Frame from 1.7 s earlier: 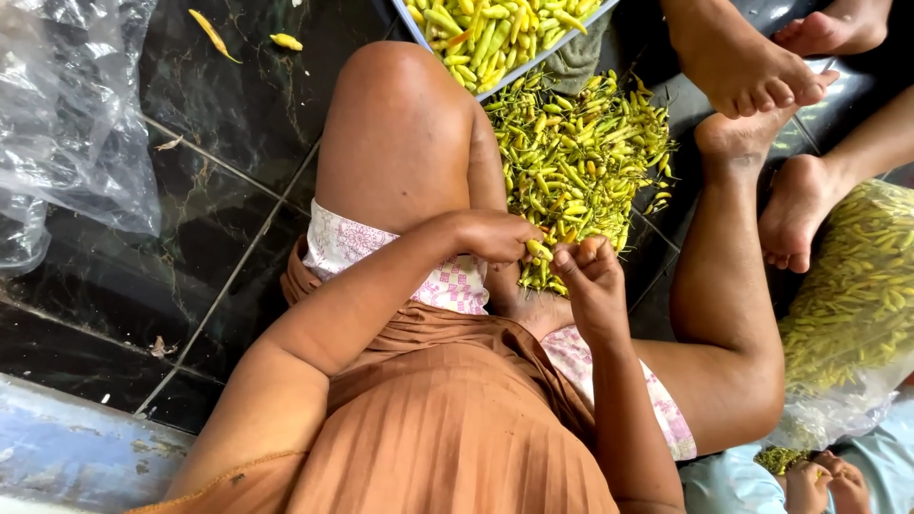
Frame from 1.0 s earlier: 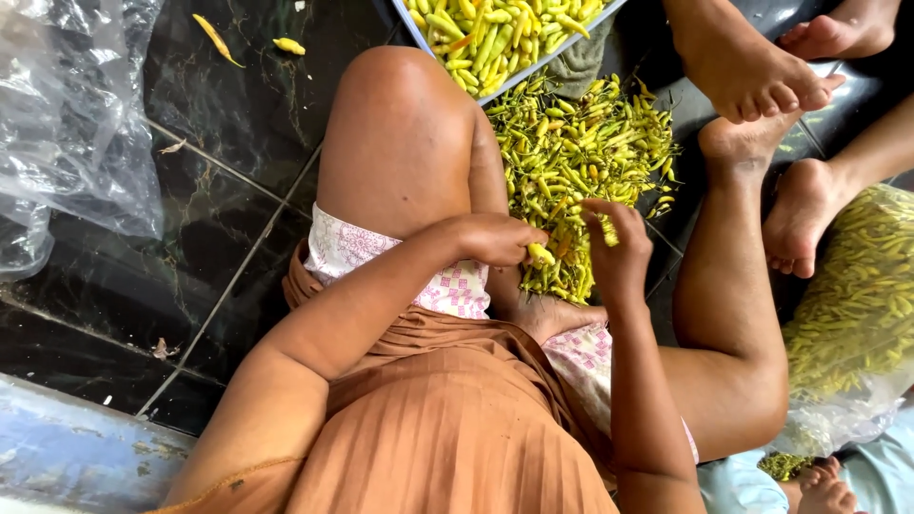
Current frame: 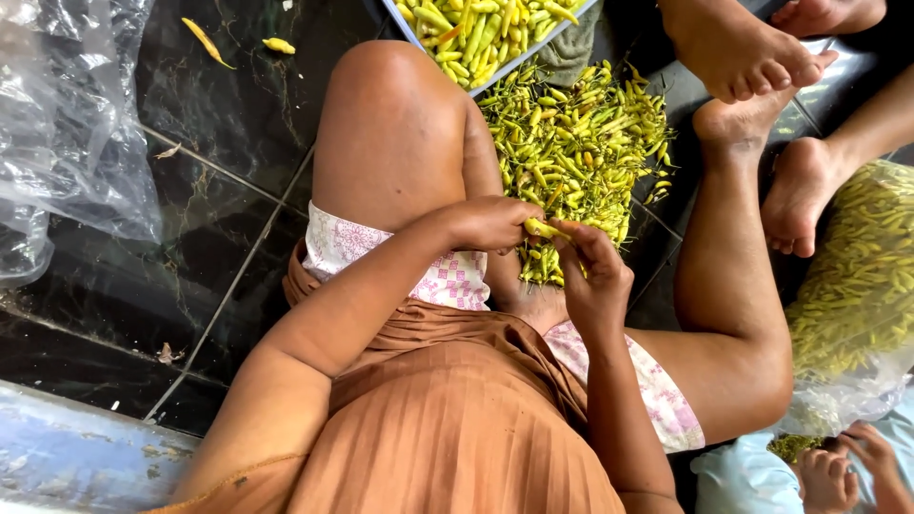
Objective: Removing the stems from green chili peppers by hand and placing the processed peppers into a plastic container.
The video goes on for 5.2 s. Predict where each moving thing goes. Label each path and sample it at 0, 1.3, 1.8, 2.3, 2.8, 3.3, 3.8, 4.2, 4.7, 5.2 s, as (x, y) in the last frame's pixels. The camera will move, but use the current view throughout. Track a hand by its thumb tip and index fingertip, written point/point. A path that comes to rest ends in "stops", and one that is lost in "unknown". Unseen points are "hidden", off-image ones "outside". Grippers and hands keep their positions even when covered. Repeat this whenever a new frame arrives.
handful of green chili peppers: (540, 228) (536, 246) (532, 248) (538, 225) hidden hidden hidden (536, 221) (545, 215) (540, 224)
left hand: (520, 232)/(532, 245) (505, 255)/(513, 264) (501, 256)/(517, 261) (518, 236)/(519, 246) (532, 229)/(543, 231) (524, 237)/(536, 242) (525, 230)/(534, 232) (517, 227)/(535, 217) (536, 242)/(537, 235) (516, 229)/(515, 251)
right hand: (558, 241)/(561, 224) (548, 248)/(550, 248) (581, 232)/(588, 199) (528, 235)/(537, 219) (576, 173)/(580, 148) (567, 130)/(565, 119) (613, 169)/(618, 145) (552, 233)/(551, 215) (554, 222)/(554, 210) (553, 230)/(563, 223)

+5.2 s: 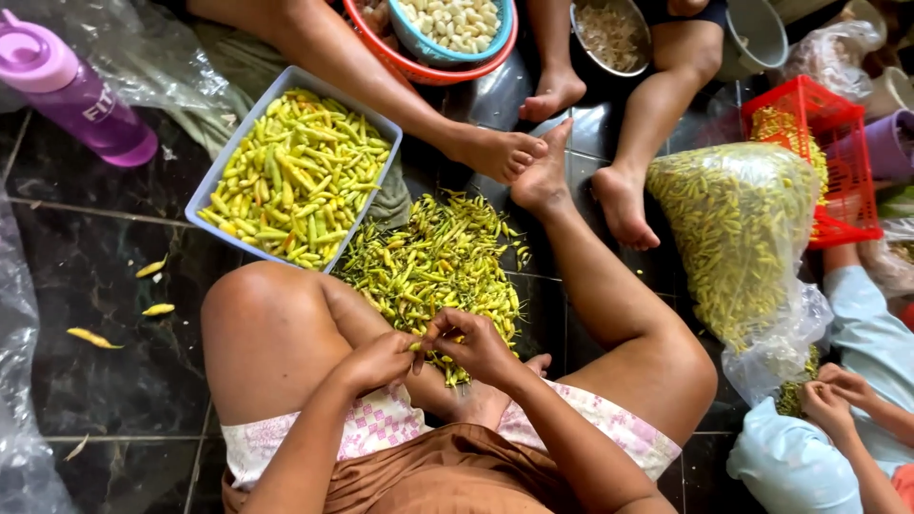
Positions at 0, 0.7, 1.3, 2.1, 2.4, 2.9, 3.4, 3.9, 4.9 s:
handful of green chili peppers: (418, 346) (432, 361) (421, 361) (430, 367) (426, 362) (420, 348) stops
left hand: (408, 358)/(418, 376) (426, 374)/(429, 387) (420, 374)/(427, 387) (416, 381)/(422, 395) (412, 377)/(424, 395) (408, 362)/(432, 368) (411, 368)/(425, 379) (411, 367)/(424, 382) (408, 364)/(429, 370)
right hand: (424, 346)/(428, 336) (435, 353)/(461, 345) (430, 364)/(423, 355) (445, 340)/(454, 330) (419, 289)/(411, 277) (442, 335)/(445, 312) (424, 357)/(430, 341) (428, 348)/(434, 338) (424, 304)/(421, 284)

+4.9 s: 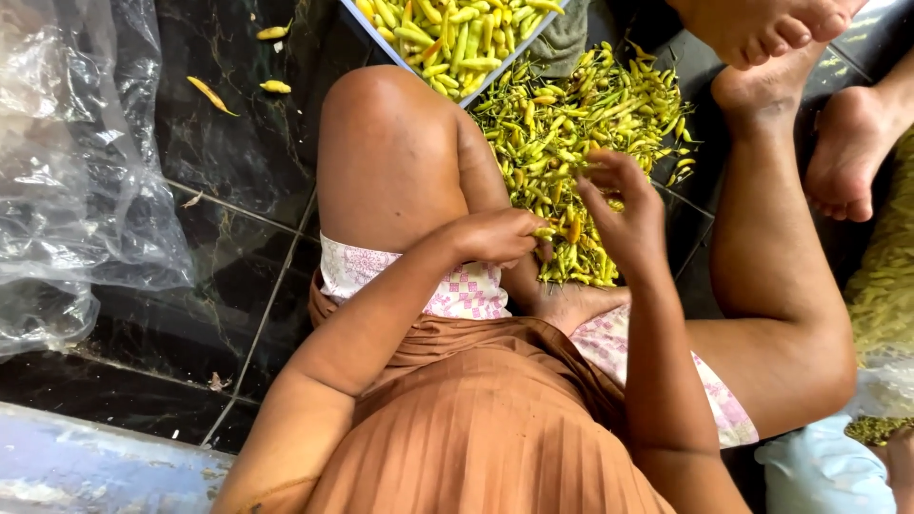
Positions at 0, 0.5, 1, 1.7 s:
left hand: (523, 242)/(541, 256) (542, 248)/(544, 266) (531, 255)/(526, 267) (517, 256)/(534, 274)
right hand: (576, 187)/(585, 161) (577, 241)/(600, 213) (555, 250)/(574, 237) (564, 256)/(578, 258)

